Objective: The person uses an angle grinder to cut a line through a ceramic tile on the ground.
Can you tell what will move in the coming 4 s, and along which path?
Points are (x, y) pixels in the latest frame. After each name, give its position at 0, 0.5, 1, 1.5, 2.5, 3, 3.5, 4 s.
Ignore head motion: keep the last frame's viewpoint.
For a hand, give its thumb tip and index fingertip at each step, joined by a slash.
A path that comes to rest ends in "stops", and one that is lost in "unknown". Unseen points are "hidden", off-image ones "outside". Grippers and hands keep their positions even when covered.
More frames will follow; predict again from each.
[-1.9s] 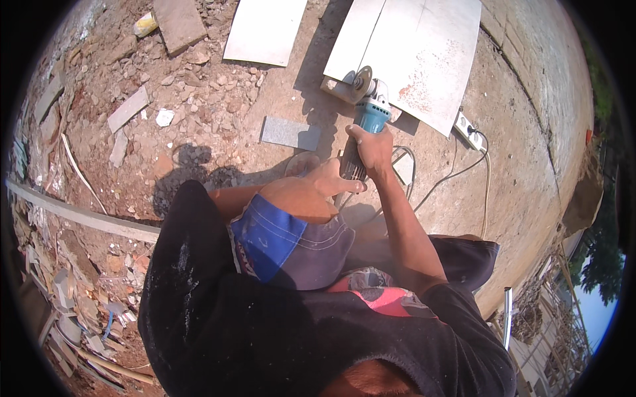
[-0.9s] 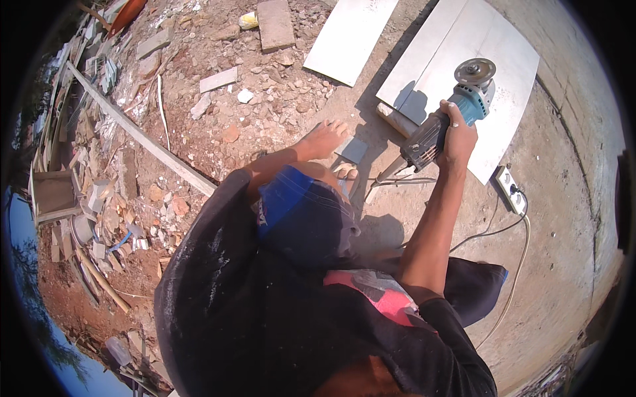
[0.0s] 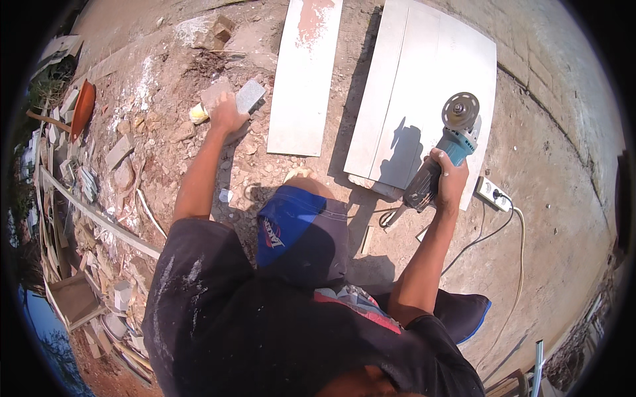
teal angle grinder: (450, 154) (443, 163) (441, 176) (427, 190) (395, 213) (388, 217) stops
small gray rectangular tile piece: (248, 96) (245, 79) stops
left hand: (246, 116)/(232, 100) (332, 85)/(308, 53) (301, 62)/(283, 57) (290, 62)/(283, 63) (364, 108)/(358, 103) (372, 113)/(364, 118) (370, 113)/(365, 115) (372, 113)/(369, 116)
right hand: (435, 151)/(441, 148) (428, 162)/(434, 162) (427, 175)/(433, 170) (412, 191)/(419, 188) (378, 217)/(390, 212) (372, 223)/(387, 216) stops

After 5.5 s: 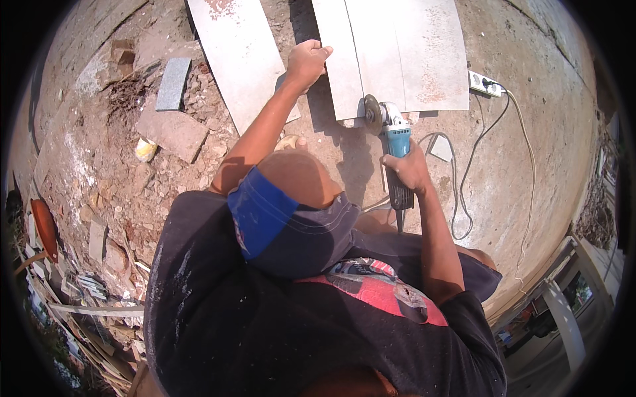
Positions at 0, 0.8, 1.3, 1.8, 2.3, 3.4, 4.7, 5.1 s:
teal angle grinder: (397, 143) (397, 135) (398, 127) (397, 126) (397, 124) (396, 115) (396, 97) (395, 99)
right hand: (384, 158)/(394, 143) (384, 150)/(394, 136) (383, 142)/(394, 130) (383, 141)/(392, 127) (384, 138)/(393, 126) (384, 129)/(392, 116) (382, 111)/(390, 100) (382, 114)/(390, 101)

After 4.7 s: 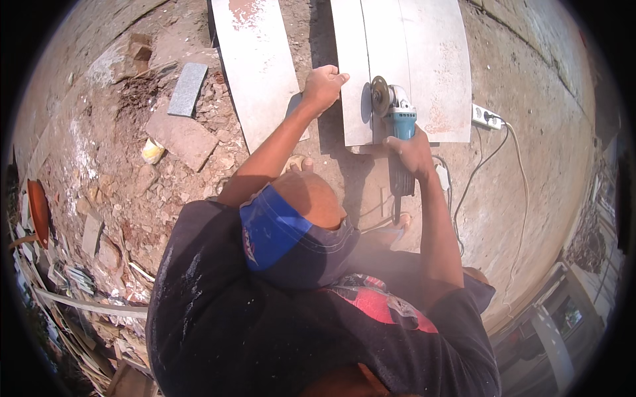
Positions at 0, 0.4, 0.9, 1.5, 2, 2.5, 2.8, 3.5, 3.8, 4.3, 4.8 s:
teal angle grinder: (402, 127) (402, 129) (403, 113) (403, 113) (402, 109) (403, 98) (402, 99) (402, 89) (401, 86) stops
right hand: (389, 140)/(397, 129) (388, 142)/(396, 130) (389, 128)/(397, 119) (389, 128)/(394, 117) (388, 125)/(394, 116) (389, 114)/(393, 106) (387, 114)/(394, 107) (388, 104)/(393, 99) (388, 101)/(393, 98) (387, 94)/(393, 92) (387, 95)/(393, 91)

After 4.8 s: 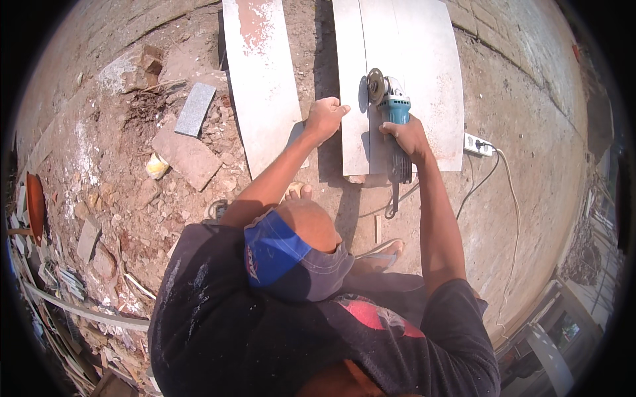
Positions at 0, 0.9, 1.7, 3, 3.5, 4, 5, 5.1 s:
teal angle grinder: (397, 113) (396, 103) (396, 98) (395, 84) (396, 91) (397, 80) (395, 75) (395, 73)
right hand: (384, 127)/(389, 123) (384, 117)/(388, 114) (383, 113)/(388, 111) (383, 98)/(387, 99) (382, 105)/(387, 105) (382, 94)/(388, 94) (382, 89)/(388, 90) (382, 86)/(387, 88)

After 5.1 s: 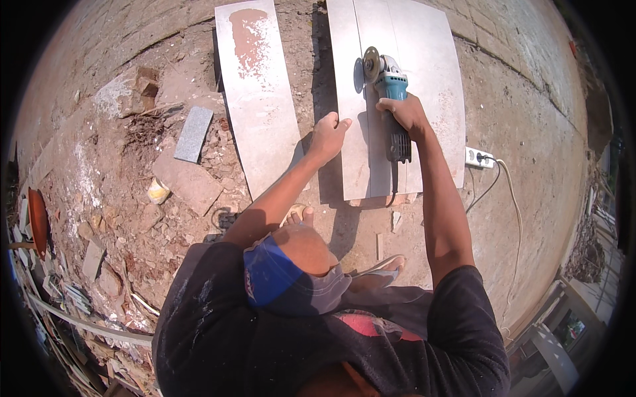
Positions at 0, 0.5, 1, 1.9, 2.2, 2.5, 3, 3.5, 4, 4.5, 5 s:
teal angle grinder: (395, 91) (394, 93) (395, 85) (394, 83) (394, 78) (393, 73) (394, 77) (392, 68) (391, 66) (391, 68) (391, 58)
left hand: (349, 120)/(335, 132) (347, 116)/(334, 130) (345, 108)/(333, 122) (318, 101)/(308, 69) stops
right hand: (381, 106)/(387, 107) (381, 108)/(387, 110) (381, 100)/(386, 101) (382, 99)/(387, 101) (380, 93)/(386, 94) (380, 88)/(385, 90) (380, 93)/(385, 95) (380, 83)/(386, 85) (379, 81)/(385, 83) (379, 83)/(385, 87) (379, 74)/(384, 79)

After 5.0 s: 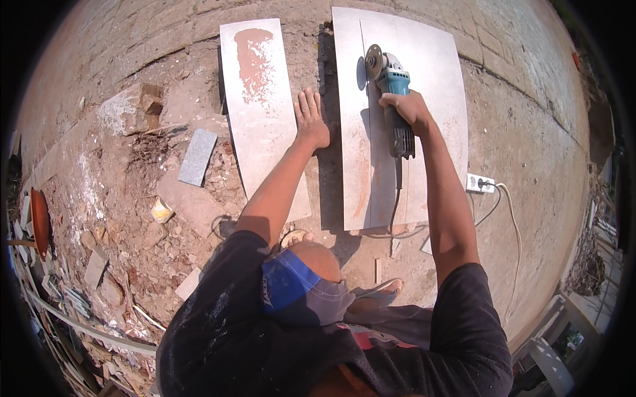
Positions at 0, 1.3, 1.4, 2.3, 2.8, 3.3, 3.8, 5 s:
teal angle grinder: (396, 85) (397, 83) (396, 80) (395, 81) (395, 75) (394, 66) (395, 74) (394, 61)
right hand: (384, 103)/(389, 106) (384, 99)/(389, 103) (383, 97)/(389, 101) (382, 96)/(389, 99) (382, 91)/(388, 96) (381, 82)/(387, 87) (382, 90)/(388, 97) (381, 76)/(388, 82)

